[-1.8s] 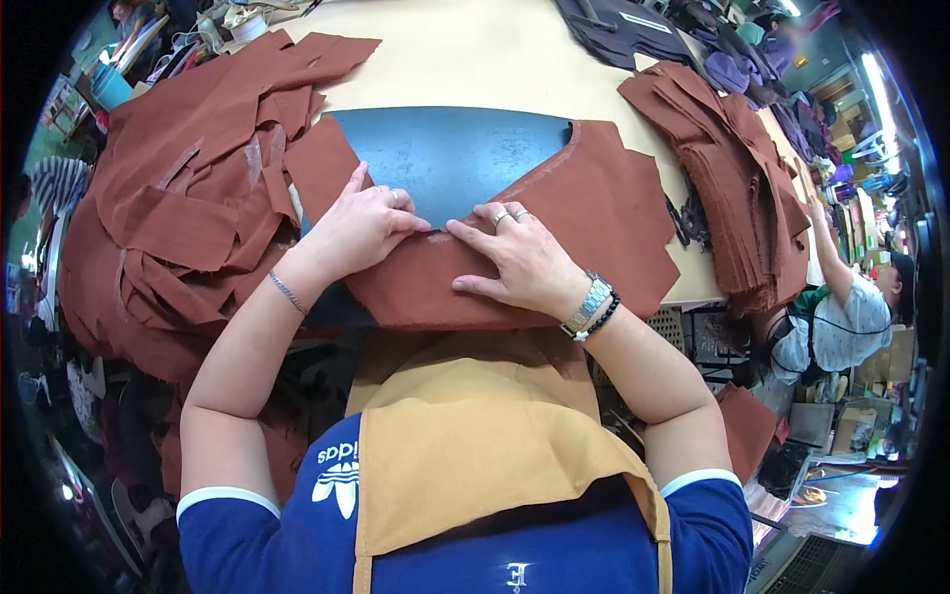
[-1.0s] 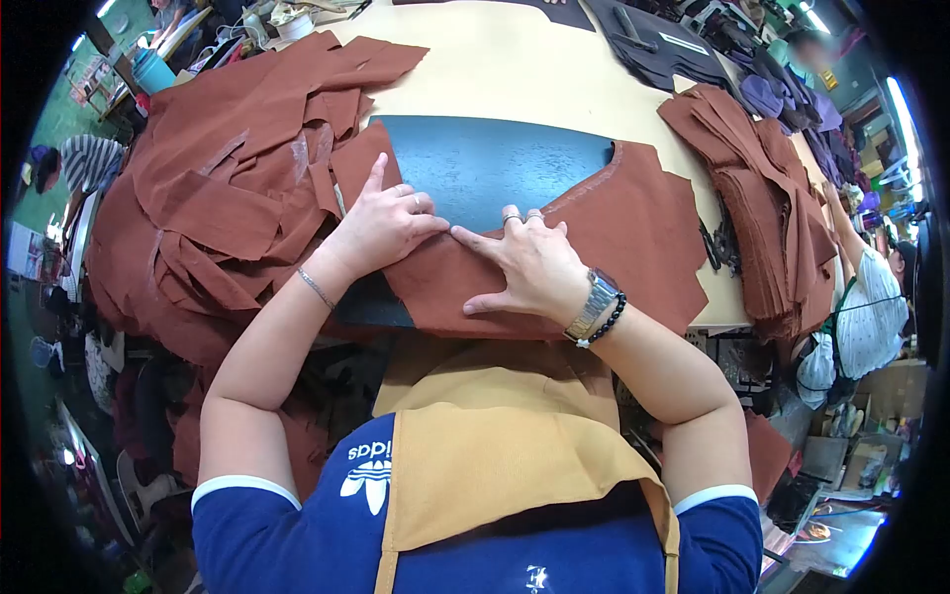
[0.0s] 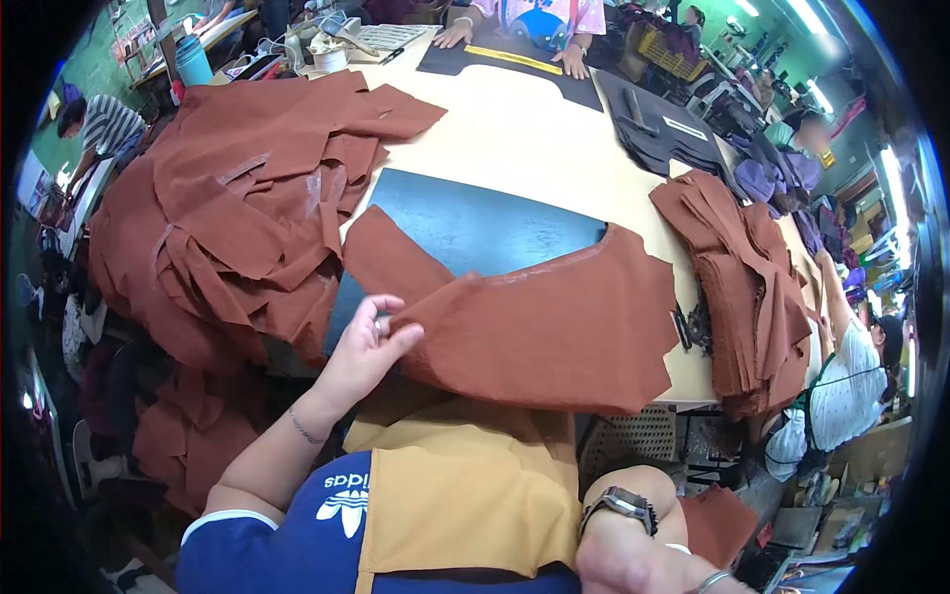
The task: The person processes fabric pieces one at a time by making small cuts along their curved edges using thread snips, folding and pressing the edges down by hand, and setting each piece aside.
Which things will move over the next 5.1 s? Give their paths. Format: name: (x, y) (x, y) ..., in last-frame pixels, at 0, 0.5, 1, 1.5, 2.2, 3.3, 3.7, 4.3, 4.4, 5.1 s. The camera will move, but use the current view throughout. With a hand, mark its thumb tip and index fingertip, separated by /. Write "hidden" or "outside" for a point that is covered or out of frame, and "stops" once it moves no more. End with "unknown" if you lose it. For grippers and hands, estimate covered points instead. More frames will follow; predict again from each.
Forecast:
rust-brown fabric piece: (527, 334) (482, 339) (64, 388) (164, 451) hidden hidden hidden hidden hidden hidden
rust-brown fabric piece: hidden hidden hidden hidden (254, 129) (506, 210) (511, 196) (534, 182) (532, 182) (542, 183)
black thread snips: (681, 327) (681, 327) (681, 327) (681, 327) (681, 327) (681, 327) (681, 327) (673, 317) (674, 310) (537, 301)
left hand: (413, 331)/(410, 317) (320, 305)/(342, 285) unknown
right hand: outside outside (517, 346)/(520, 336) (566, 325)/(569, 324) (568, 323)/(572, 324) (592, 303)/(620, 278) (603, 305)/(617, 293) (673, 319)/(677, 317) (683, 306)/(683, 303) (499, 309)/(500, 303)

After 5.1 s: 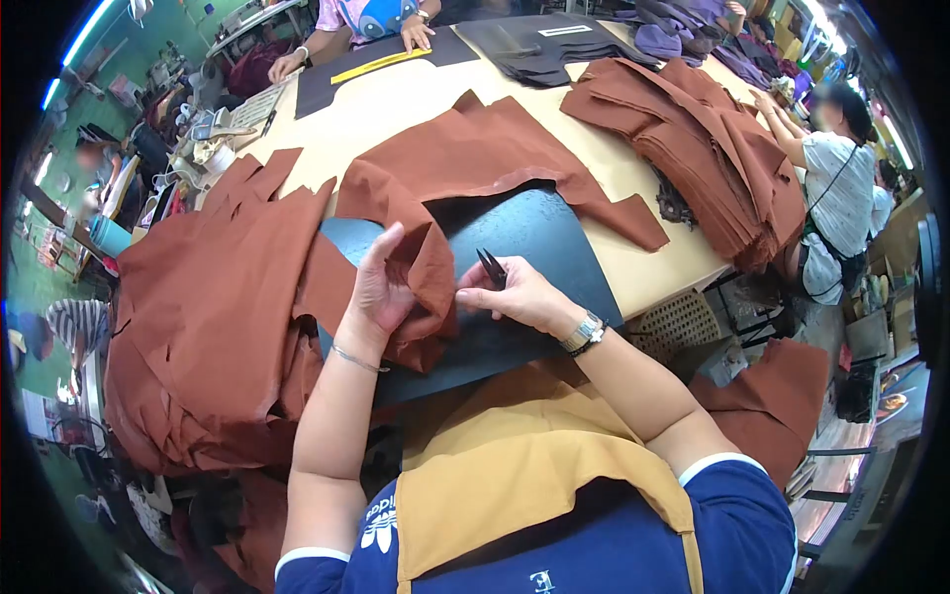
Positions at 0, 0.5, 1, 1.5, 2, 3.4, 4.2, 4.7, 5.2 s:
rust-brown fabric piece: (453, 156) (448, 161) (445, 172) (450, 179) (443, 175) (469, 159) (496, 173) (428, 177) (404, 183)
black thread snips: (491, 269) (515, 302) (490, 237) (511, 235) (488, 256) (486, 253) (559, 237) (565, 254) (493, 253)
left hand: (407, 237)/(422, 227) (424, 236)/(448, 235) (419, 244)/(435, 243) (419, 255)/(429, 252) (427, 257)/(427, 239) (424, 261)/(418, 238) (485, 254)/(492, 221) (443, 246)/(428, 223) (428, 224)/(424, 223)
right hand: (458, 296)/(460, 289) (485, 331)/(491, 315) (463, 221)/(458, 248) (490, 212)/(486, 230) (478, 231)/(456, 255) (474, 234)/(463, 262) (542, 224)/(532, 236) (561, 220)/(537, 240) (482, 227)/(465, 246)

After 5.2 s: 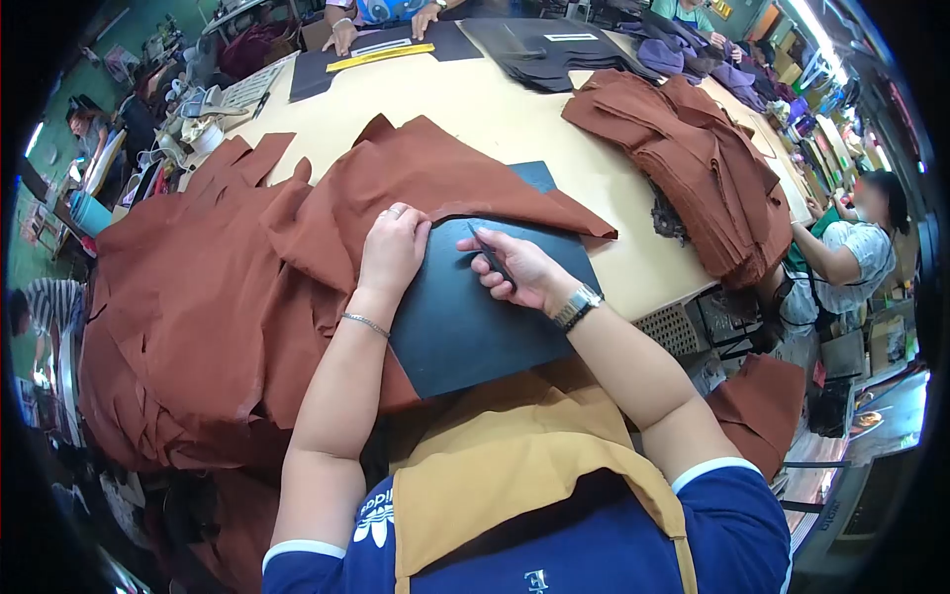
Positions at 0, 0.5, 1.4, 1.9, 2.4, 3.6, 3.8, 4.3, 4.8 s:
rust-brown fabric piece: (401, 178) (413, 174) (412, 175) (414, 173) (407, 196) (483, 210) (477, 222) (394, 302) (377, 349)
rust-brown fabric piece: (193, 304) (193, 304) (193, 304) (193, 304) (196, 312) (170, 305) hidden hidden hidden
black thread snips: (493, 258) (481, 236) (477, 239) (469, 237) (627, 202) (642, 220) stops
left hand: (425, 223)/(421, 221) (429, 220)/(424, 218) (428, 222)/(424, 221) (433, 224)/(429, 221) (281, 285)/(261, 262) (435, 327)/(404, 268) (481, 402)/(443, 349) (411, 283)/(380, 220) (453, 322)/(446, 262)
right hand: (482, 230)/(462, 248) (471, 210)/(453, 225) (473, 218)/(454, 234) (468, 215)/(450, 232) (616, 195)/(618, 195) (530, 211)/(546, 186) (475, 247)/(494, 201) (523, 325)/(529, 266) (590, 266)/(588, 248)

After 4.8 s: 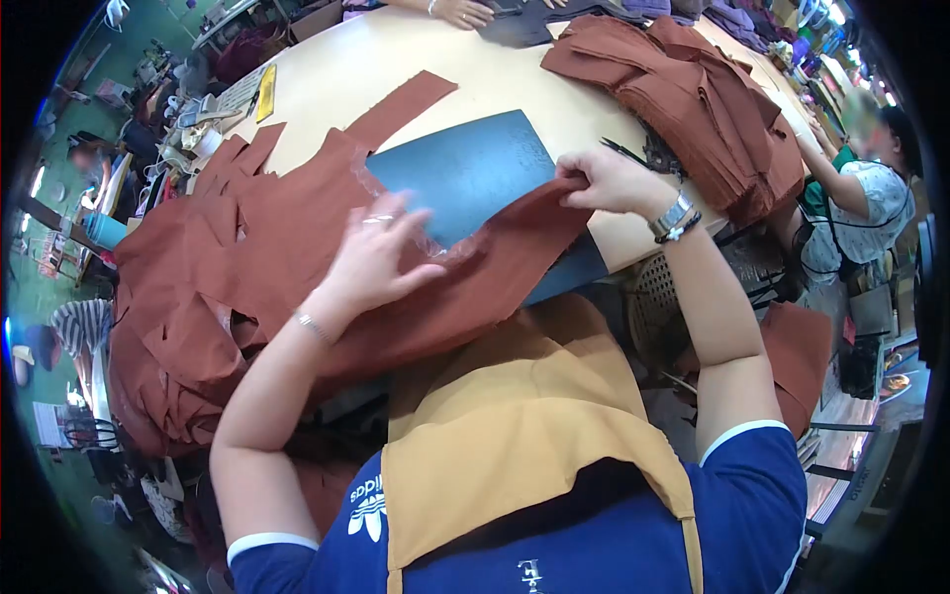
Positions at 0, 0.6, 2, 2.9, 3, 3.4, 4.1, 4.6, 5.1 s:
rust-brown fabric piece: (364, 304) (408, 272) (410, 283) (405, 279) (404, 268) (427, 267) (484, 263) (508, 261) (500, 268)
left hand: (433, 270)/(421, 214) (505, 238)/(476, 214) (432, 203)/(437, 202) (420, 198)/(423, 181) (398, 205)/(392, 172) (390, 264)/(370, 212) (463, 244)/(444, 202) (500, 212)/(488, 191) (496, 210)/(476, 181)
right hand: (569, 203)/(566, 186) (515, 216)/(499, 200) (500, 234)/(482, 211) (506, 238)/(500, 225) (520, 242)/(526, 224) (561, 168)/(556, 157) (508, 194)/(508, 170) (552, 125)/(578, 116) (526, 108)/(532, 78)

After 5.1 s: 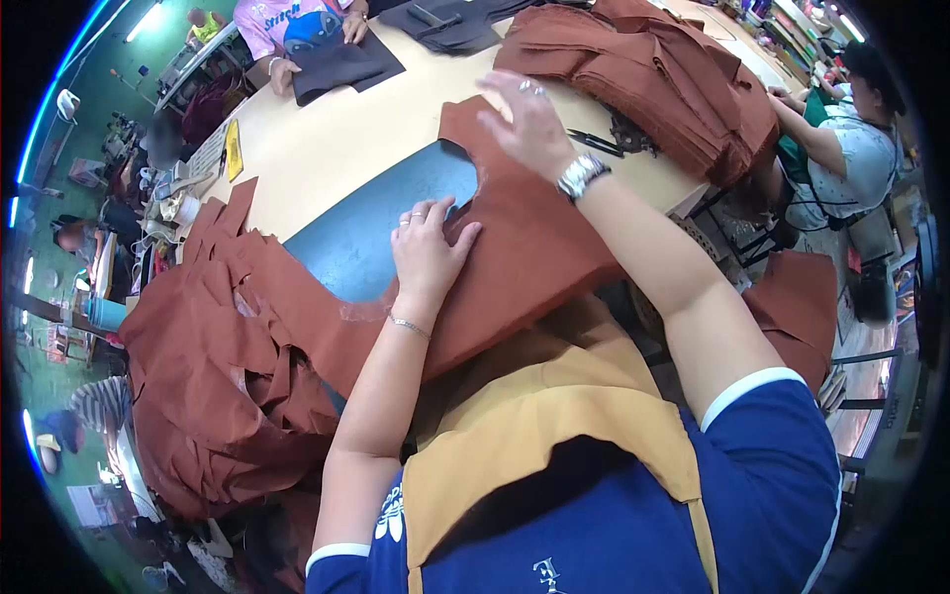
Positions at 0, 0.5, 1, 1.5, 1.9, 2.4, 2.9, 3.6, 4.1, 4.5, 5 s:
rust-brown fabric piece: (490, 282) (483, 286) (484, 288) (479, 293) (466, 305) (456, 309) (440, 326) (425, 322) (432, 315) (431, 317) (421, 318)
left hand: (474, 227)/(449, 203) (471, 210)/(460, 199) (463, 198)/(458, 197) (445, 228)/(445, 222) (436, 243)/(437, 236) (420, 265)/(422, 257) (405, 286)/(406, 276) (363, 322)/(368, 319) (349, 331)/(360, 324) (334, 332)/(342, 330) (321, 327)/(328, 326)
right hand: (483, 120)/(482, 89) (497, 222)/(495, 183) (497, 219)/(485, 193) (492, 222)/(473, 193) (477, 252)/(464, 209) (459, 272)/(446, 226) (438, 303)/(423, 249) (415, 350)/(399, 288) (408, 371)/(382, 306) (409, 375)/(376, 312) (405, 378)/(361, 317)

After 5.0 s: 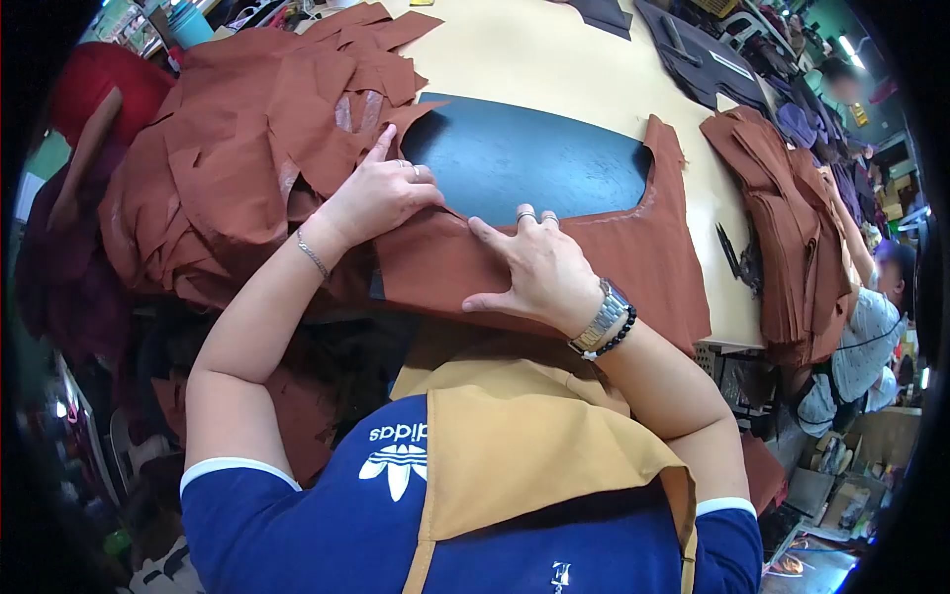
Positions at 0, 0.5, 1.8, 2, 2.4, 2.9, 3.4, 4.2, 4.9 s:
rust-brown fabric piece: (534, 270) (526, 272) (122, 452) (84, 405) (235, 410) hidden hidden hidden hidden
rust-brown fabric piece: hidden hidden hidden hidden hidden (226, 122) (293, 105) (598, 196) (584, 130)
black thread snips: (729, 251) (729, 251) (729, 251) (729, 251) (729, 251) (729, 251) (729, 251) (736, 262) (743, 273)
right hand: (476, 309)/(480, 222) (483, 301)/(493, 220) (593, 225)/(596, 199) (541, 287)/(525, 257) outside (712, 537)/(691, 548) (653, 252)/(643, 249) (702, 247)/(708, 226) (744, 260)/(739, 247)

